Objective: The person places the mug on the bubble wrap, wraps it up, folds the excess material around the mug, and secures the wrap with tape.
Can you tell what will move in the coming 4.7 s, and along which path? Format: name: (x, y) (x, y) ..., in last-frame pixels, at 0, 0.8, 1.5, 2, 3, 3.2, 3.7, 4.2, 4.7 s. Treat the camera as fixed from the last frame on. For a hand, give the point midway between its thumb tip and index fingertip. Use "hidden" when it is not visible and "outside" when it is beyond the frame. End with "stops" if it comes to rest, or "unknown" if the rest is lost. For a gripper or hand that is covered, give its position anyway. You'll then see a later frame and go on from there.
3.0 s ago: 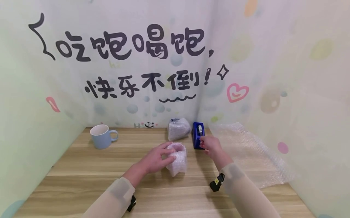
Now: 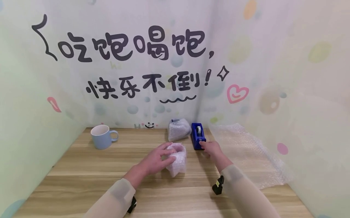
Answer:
strip of clear tape: hidden hidden (200, 141) (198, 151) (184, 144) (180, 142) (179, 140) (178, 142) (177, 146)
right hand: (200, 143) (199, 145) (199, 145) (196, 144) (184, 140) (179, 137) (177, 135) (177, 137) (176, 141)

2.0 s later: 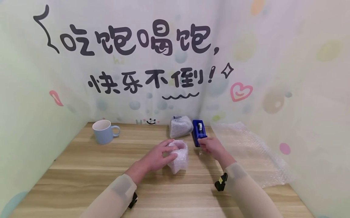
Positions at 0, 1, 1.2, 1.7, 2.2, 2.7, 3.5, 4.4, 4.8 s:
strip of clear tape: (200, 149) (187, 141) (182, 139) (181, 137) (180, 139) (179, 143) (178, 145) hidden hidden
right hand: (198, 142) (186, 138) (182, 135) (180, 132) (179, 134) (178, 139) (177, 143) stops

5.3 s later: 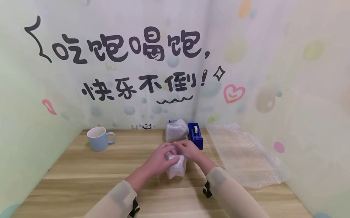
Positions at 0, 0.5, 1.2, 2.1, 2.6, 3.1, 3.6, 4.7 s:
bubble-wrapped pink mug: (176, 162) (174, 161) (159, 157) (153, 131) stops
clear bubble wrap sheet: (247, 154) (247, 154) (247, 154) (247, 154) (247, 154) (247, 154) (246, 155) (219, 135)
left hand: (176, 157) (174, 144) (152, 153) (145, 132) (146, 132) (147, 149) (146, 157) (143, 152)

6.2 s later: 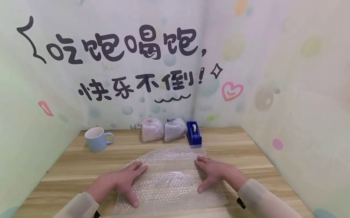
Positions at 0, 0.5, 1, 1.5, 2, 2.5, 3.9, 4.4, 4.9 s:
light blue mug: (96, 140) (96, 140) (96, 140) (96, 140) (97, 138) (97, 139) (171, 158) (174, 160) (174, 162)
left hand: (143, 183) (142, 183) (142, 183) (138, 165) (98, 134) (95, 136) (169, 154) (173, 157) (173, 159)

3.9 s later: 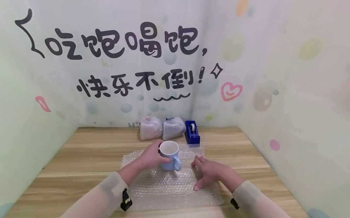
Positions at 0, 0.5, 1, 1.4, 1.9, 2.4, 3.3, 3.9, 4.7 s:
left hand: (168, 153) (171, 156) (171, 158) (171, 159) (171, 160) (171, 160) (162, 152) (140, 153) (167, 158)

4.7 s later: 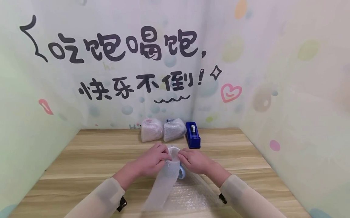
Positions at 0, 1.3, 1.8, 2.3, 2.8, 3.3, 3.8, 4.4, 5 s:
clear bubble wrap sheet: (175, 180) (178, 181) (175, 181) (181, 178) (176, 172) (175, 165) (174, 166) (174, 168) (172, 169)
right hand: (178, 158) (177, 157) (171, 188) (169, 208) (167, 177) (168, 153) (172, 153) (172, 166) (172, 162)

